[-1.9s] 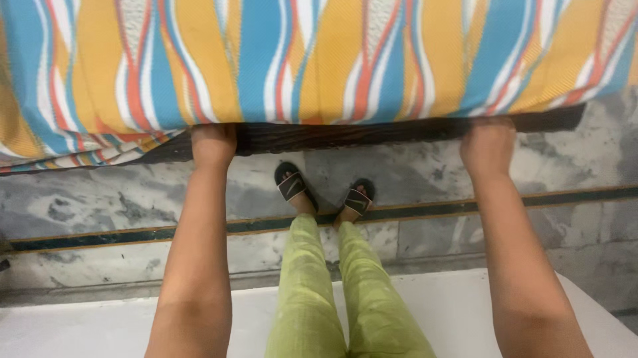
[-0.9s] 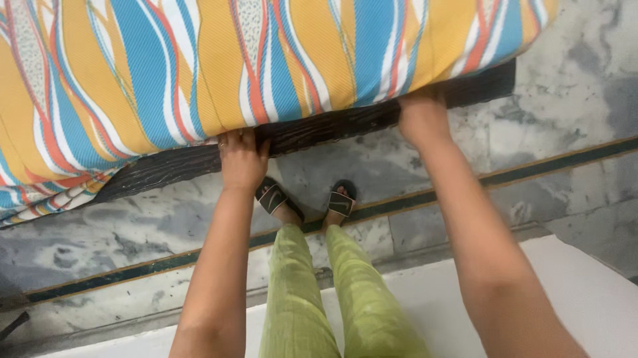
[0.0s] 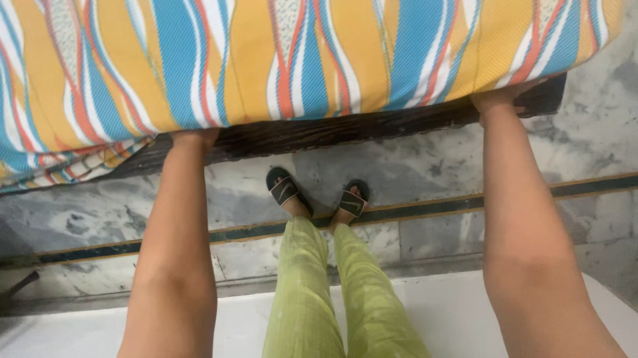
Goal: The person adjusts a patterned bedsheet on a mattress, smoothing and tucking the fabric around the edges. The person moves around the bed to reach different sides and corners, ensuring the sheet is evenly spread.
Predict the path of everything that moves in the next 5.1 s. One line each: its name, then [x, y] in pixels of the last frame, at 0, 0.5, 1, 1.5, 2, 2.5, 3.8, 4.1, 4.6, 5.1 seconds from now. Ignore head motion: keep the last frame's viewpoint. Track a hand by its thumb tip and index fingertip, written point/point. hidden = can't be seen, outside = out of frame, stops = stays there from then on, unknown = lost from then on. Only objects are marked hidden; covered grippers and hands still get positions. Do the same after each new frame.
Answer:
colourful wavy-patterned bedsheet: [279, 65] [256, 72] [232, 69] [241, 68] [257, 67] [236, 75] [269, 60] [258, 48] [250, 58] [246, 38]
left hand: [217, 109]/[200, 91] [215, 106]/[197, 88] [229, 142]/[215, 122] [237, 133]/[224, 128] [268, 140]/[230, 118] [263, 140]/[227, 122] [362, 118]/[352, 104] [374, 107]/[350, 98] [366, 105]/[359, 92] [319, 114]/[302, 18]
right hand: [468, 72]/[507, 56] [274, 156]/[258, 130] [270, 133]/[259, 110] [261, 111]/[265, 95] [253, 117]/[256, 104] [346, 132]/[341, 109] [415, 109]/[412, 107] [413, 93]/[408, 82] [542, 14]/[595, 26] [521, 65]/outside

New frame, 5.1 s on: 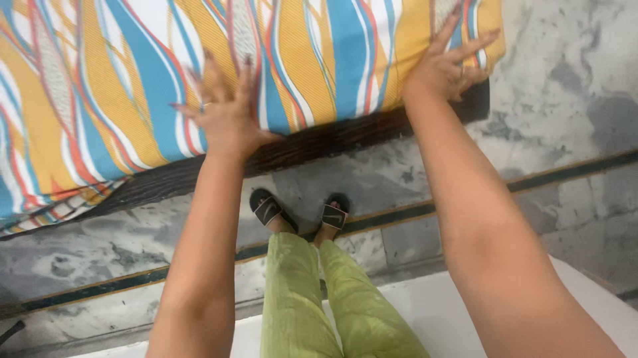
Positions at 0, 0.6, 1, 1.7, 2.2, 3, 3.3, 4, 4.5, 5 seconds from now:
colourful wavy-patterned bedsheet: [214, 80] [207, 60] [222, 86] [105, 136] [72, 150] [27, 137] outside outside outside outside
left hand: [279, 141]/[254, 66] [277, 130]/[260, 63] [270, 130]/[259, 60] [138, 283]/[117, 272] [18, 242]/outside outside outside outside outside [47, 214]/[67, 203]
right hand: [449, 84]/[462, 19] [424, 70]/[457, 21] [434, 63]/[464, 23] [230, 278]/[207, 266] [115, 211]/[104, 182] [81, 215]/[93, 201] [39, 243]/[53, 231] [6, 243]/[20, 241] [35, 221]/[54, 206] [20, 203]/[49, 189]

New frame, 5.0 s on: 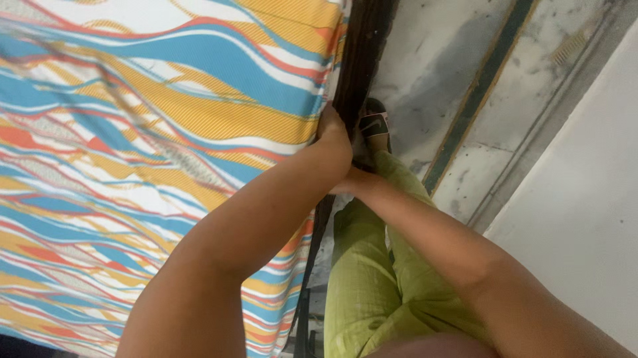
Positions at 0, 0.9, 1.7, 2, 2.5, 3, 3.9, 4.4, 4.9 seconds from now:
colourful wavy-patterned bedsheet: [159, 159] [122, 130] [121, 106] [128, 102] [130, 122] [126, 148] [164, 236] [183, 252] [189, 263]
left hand: [331, 149]/[329, 132] [320, 165]/[321, 146] [316, 178]/[318, 159] [314, 182]/[320, 164] [319, 170]/[324, 149] [318, 177]/[320, 156] [296, 255]/[296, 237] [288, 292]/[290, 277] [280, 265]/[283, 255]
right hand: [308, 167]/[307, 145] [326, 89]/[308, 86] [305, 129]/[307, 127] [312, 146]/[316, 140] [320, 199]/[312, 192] [312, 188]/[298, 183] [328, 180]/[308, 176] [341, 243]/[322, 245] [336, 275]/[315, 269]

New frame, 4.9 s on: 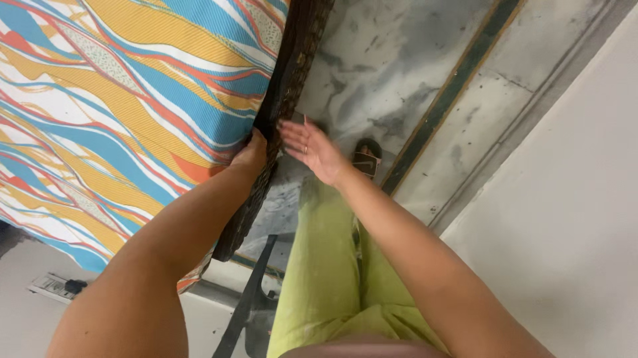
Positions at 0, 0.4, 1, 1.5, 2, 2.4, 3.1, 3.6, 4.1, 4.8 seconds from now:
colourful wavy-patterned bedsheet: [135, 114] [123, 116] [126, 159] [140, 181] [182, 137] [172, 153] [193, 146] [182, 159] [173, 209] [180, 169]
left hand: [247, 151]/[253, 141] [251, 153]/[253, 143] [220, 229]/[222, 215] [235, 259]/[241, 245] [201, 293]/[221, 266] [165, 284]/[181, 257] [164, 259]/[169, 259] [152, 287]/[150, 288] [188, 260]/[169, 247] [198, 225]/[160, 213]
right hand: [311, 118]/[285, 121] [289, 91]/[260, 89] [269, 154]/[254, 147] [264, 184]/[258, 184] [241, 247]/[238, 240] [236, 236]/[233, 228] [235, 233]/[237, 226] [230, 231]/[225, 227] [232, 147]/[177, 145] [210, 85]/[175, 74]

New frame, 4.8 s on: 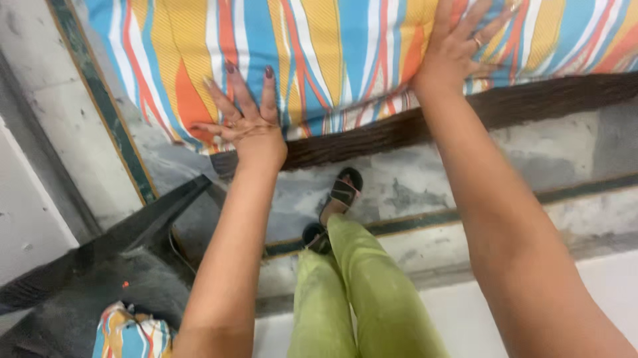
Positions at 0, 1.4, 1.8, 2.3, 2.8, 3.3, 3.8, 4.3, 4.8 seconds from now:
colourful wavy-patterned bedsheet: [329, 58] outside outside outside [368, 21] outside [370, 4] outside outside
left hand: [262, 119]/[269, 66] [318, 113]/[262, 24] [313, 114]/[266, 38] [317, 114]/[263, 26] [341, 164]/[328, 140] [340, 136]/[312, 132] [338, 126]/[312, 122] [418, 156]/[421, 128] [521, 114]/[501, 71]
right hand: [437, 41]/outside [538, 48]/outside [529, 58]/outside [542, 47]/outside [454, 144]/[444, 116] [427, 112]/[440, 102] [418, 109]/[431, 96] [521, 119]/[537, 94] [589, 85]/[582, 68]

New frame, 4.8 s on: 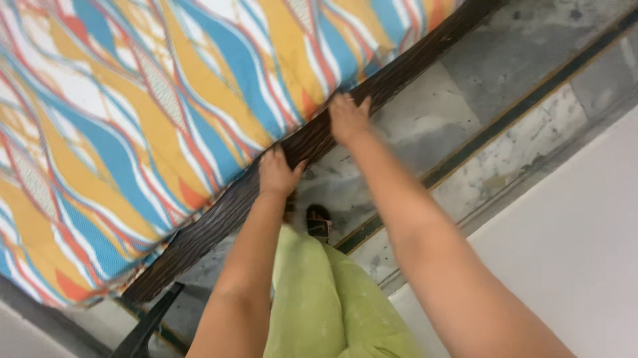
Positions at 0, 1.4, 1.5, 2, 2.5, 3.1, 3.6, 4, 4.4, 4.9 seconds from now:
colourful wavy-patterned bedsheet: [169, 114] [260, 6] [269, 4] outside outside outside stops
left hand: [303, 161]/[273, 141] [396, 81]/[375, 60] [397, 77]/[374, 58] [395, 75]/[368, 79] [463, 28]/[444, 4] [520, 10]/outside outside outside outside unknown
right hand: [339, 117]/[334, 104] [449, 34]/[430, 20] [449, 32]/[429, 19] [459, 33]/[438, 19] [589, 44]/[570, 34] outside outside outside outside outside

